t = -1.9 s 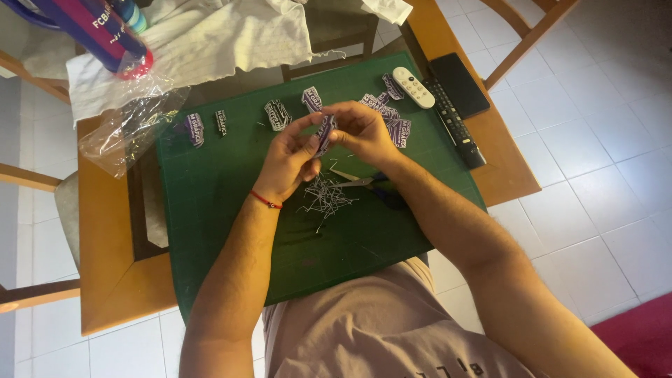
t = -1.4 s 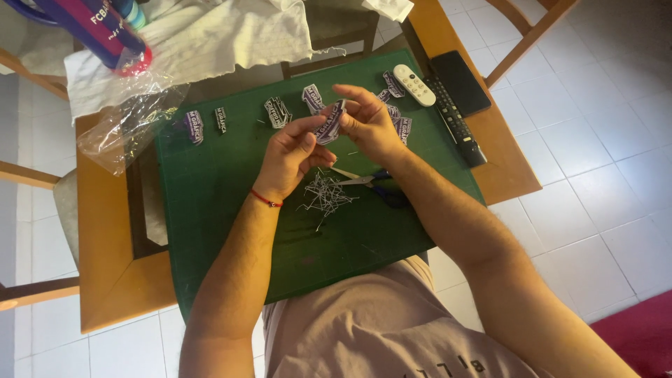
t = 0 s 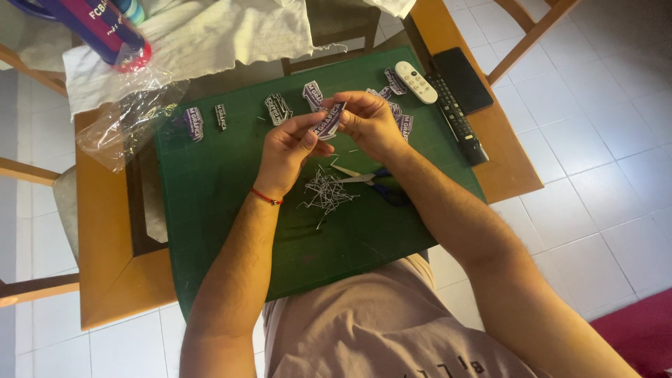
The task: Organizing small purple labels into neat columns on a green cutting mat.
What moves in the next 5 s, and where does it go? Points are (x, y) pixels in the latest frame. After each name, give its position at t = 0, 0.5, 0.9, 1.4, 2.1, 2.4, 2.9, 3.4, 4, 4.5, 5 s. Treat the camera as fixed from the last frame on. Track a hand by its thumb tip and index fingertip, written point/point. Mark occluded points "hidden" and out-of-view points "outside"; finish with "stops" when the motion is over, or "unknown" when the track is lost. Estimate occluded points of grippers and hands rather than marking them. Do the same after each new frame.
small stack of purple labels: (330, 121) (325, 123) (318, 129) (322, 129) (328, 138) (340, 89) (334, 89) stops
bunch of purple labels: (393, 108) (393, 108) (393, 108) (393, 108) (393, 108) (388, 107) (381, 105) (375, 104) (355, 102) (326, 140) (326, 142)
left hand: (316, 133)/(321, 116) (307, 122)/(318, 115) (314, 132)/(312, 123) (322, 140)/(314, 125) (319, 138)/(311, 115) (308, 127)/(300, 115) (309, 129)/(302, 117) (311, 131)/(305, 120) (319, 132)/(314, 121) (321, 128)/(316, 128) (321, 132)/(315, 118)
right hand: (339, 114)/(336, 94) (331, 119)/(329, 101) (319, 131)/(320, 112) (333, 128)/(331, 120) (328, 135)/(326, 126) (349, 82)/(348, 78) (337, 85)/(344, 82) (366, 114)/(390, 110) (356, 114)/(353, 112) (314, 146)/(313, 138) (326, 147)/(324, 133)

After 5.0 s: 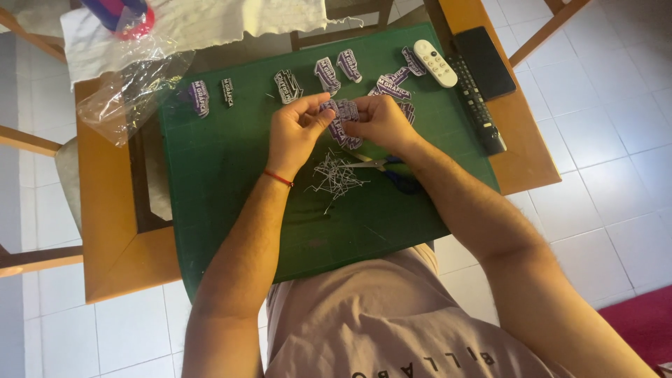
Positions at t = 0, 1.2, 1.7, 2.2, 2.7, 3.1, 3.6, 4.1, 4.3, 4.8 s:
left hand: (335, 113)/(329, 97) (325, 108)/(323, 108) (336, 114)/(331, 112) (337, 116)/(334, 110) (334, 117)/(334, 107) (325, 110)/(326, 108) (339, 117)/(335, 103) (341, 119)/(338, 111) (331, 111)/(330, 108) (338, 117)/(337, 112)
right hand: (339, 129)/(338, 114) (346, 130)/(338, 109) (342, 131)/(337, 104) stops

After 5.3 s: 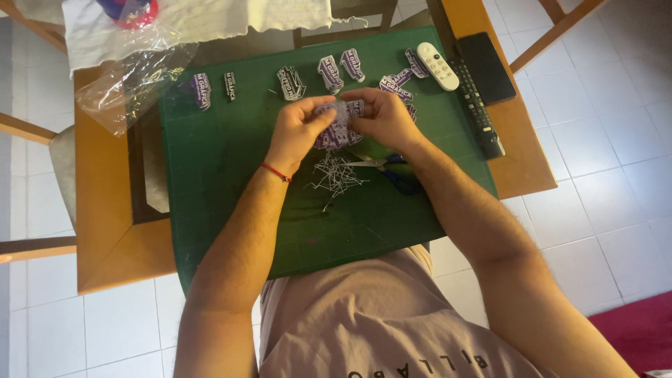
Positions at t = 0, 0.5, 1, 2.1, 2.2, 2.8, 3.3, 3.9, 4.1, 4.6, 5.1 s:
bunch of purple labels: (336, 125) (335, 123) (335, 126) (338, 120) (336, 118) (337, 121) (344, 124) (344, 106) (345, 109) stops
left hand: (339, 113)/(338, 102) (336, 109)/(335, 100) (340, 114)/(338, 107) (336, 109)/(335, 101) (335, 106)/(334, 97) (342, 109)/(339, 100) (339, 110)/(337, 99) (359, 127)/(338, 80) (366, 143)/(338, 77) (358, 137)/(338, 75) (352, 139)/(344, 79)
right hand: (352, 126)/(344, 96) (354, 122)/(345, 93) (349, 124)/(341, 92) (354, 107)/(351, 93) (355, 105)/(355, 87) (344, 120)/(341, 106) (348, 127)/(343, 119) (350, 118)/(347, 110) (349, 114)/(347, 108) (344, 119)/(341, 108) (343, 129)/(340, 115)

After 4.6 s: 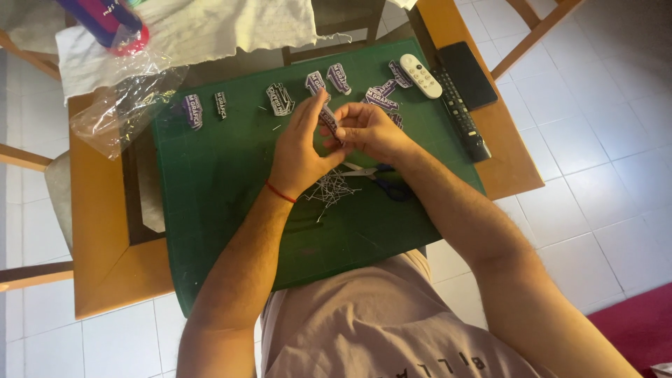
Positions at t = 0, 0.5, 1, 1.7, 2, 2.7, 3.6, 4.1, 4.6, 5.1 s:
bunch of purple labels: (330, 122) (330, 124) (326, 128) (325, 122) (324, 122) (333, 121) (333, 77) (339, 80) stops
small pile of purple labels: (396, 120) (396, 120) (396, 120) (396, 120) (396, 120) (396, 120) (396, 120) (386, 134) (377, 140) (324, 121)
left hand: (347, 148)/(324, 90) (342, 150)/(330, 94) (329, 125)/(330, 116) (321, 122)/(322, 112) (320, 122)/(319, 106) (326, 120)/(323, 105) (305, 114)/(303, 105) (307, 113)/(303, 105) (326, 125)/(322, 117) (318, 127)/(319, 111)
right hand: (333, 131)/(330, 121) (332, 141)/(329, 127) (333, 144)/(330, 131) (329, 136)/(328, 125) (330, 135)/(327, 125) (331, 130)/(331, 120) (329, 82)/(337, 83) (383, 128)/(394, 114) (380, 125)/(381, 117) (333, 131)/(322, 106)

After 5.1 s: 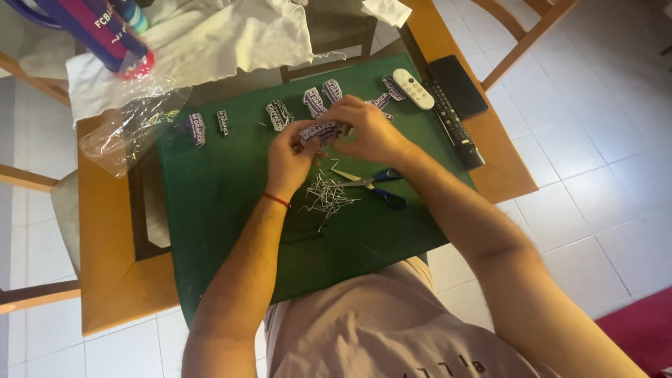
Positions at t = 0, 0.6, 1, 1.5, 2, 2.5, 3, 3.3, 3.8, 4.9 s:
small pile of purple labels: (320, 132) (322, 133) (330, 131) (333, 134) (331, 138) (330, 136) (326, 134) (338, 75) (330, 92) (330, 92)
purple and white label: (378, 103) (378, 103) (378, 103) (378, 103) (378, 103) (378, 103) (378, 103) (378, 103) (378, 103) (369, 116)
left hand: (315, 139)/(316, 124) (318, 140)/(319, 117) (322, 144)/(323, 118) (318, 138)/(327, 121) (320, 140)/(326, 129) (317, 134)/(323, 122) (311, 133)/(307, 121) (304, 128)/(302, 122) (307, 132)/(304, 123) (312, 137)/(310, 128)
right hand: (330, 142)/(319, 119) (327, 141)/(326, 134) (332, 139)/(332, 133) (332, 140)/(333, 135) (331, 144)/(331, 140) (333, 143)/(334, 139) (339, 137)/(338, 136) (342, 82)/(343, 80) (358, 89)/(344, 81) (383, 126)/(372, 105)

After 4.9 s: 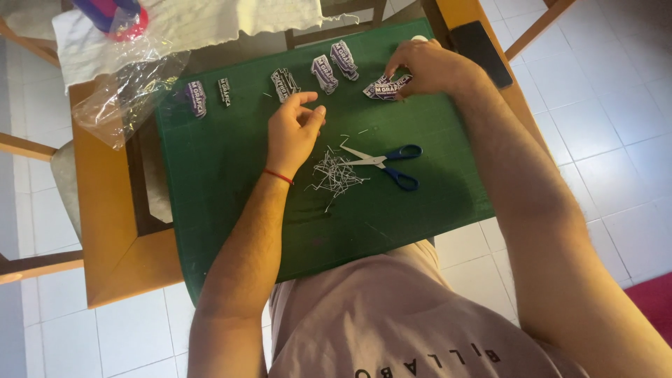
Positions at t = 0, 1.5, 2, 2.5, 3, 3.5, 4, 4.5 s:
purple and white label: (387, 88) (379, 89) (378, 90) (380, 88) (340, 118) (333, 111) (323, 109) (311, 113)
purple and white label: (412, 57) (412, 57) (412, 57) (412, 57) (412, 57) (410, 60) (391, 71) (320, 107)
left hand: (322, 110)/(319, 100) (327, 114)/(324, 104) (329, 115)/(324, 105) (329, 115)/(325, 105) (346, 125)/(342, 111) (325, 111)/(327, 109) stops
right hand: (398, 100)/(387, 76) (392, 97)/(374, 82) (393, 97)/(378, 84) (395, 97)/(390, 80) (351, 120)/(354, 116) (419, 74)/(407, 60) (412, 62)/(404, 56) (330, 113)/(326, 100)

